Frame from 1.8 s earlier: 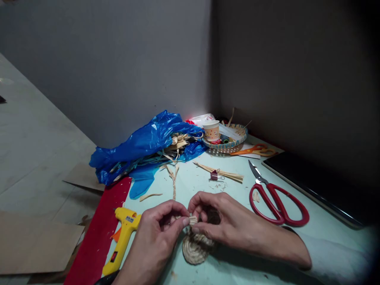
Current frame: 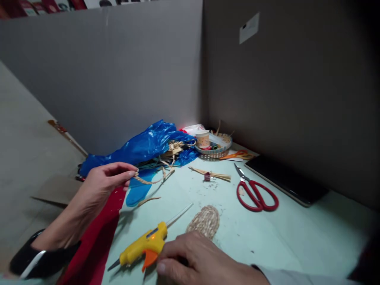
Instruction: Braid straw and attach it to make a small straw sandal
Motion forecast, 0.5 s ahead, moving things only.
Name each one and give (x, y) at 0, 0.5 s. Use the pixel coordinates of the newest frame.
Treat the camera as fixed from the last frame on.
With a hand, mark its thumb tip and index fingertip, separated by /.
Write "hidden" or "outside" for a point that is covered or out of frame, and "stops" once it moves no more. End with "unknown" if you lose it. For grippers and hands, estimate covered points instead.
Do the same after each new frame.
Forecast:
yellow hot glue gun: (148, 244) (212, 194)
braided straw strand: (152, 181) (172, 182)
left hand: (140, 172)/(136, 170) (159, 201)/(157, 204)
right hand: (159, 264)/(157, 280) (240, 241)/(220, 216)

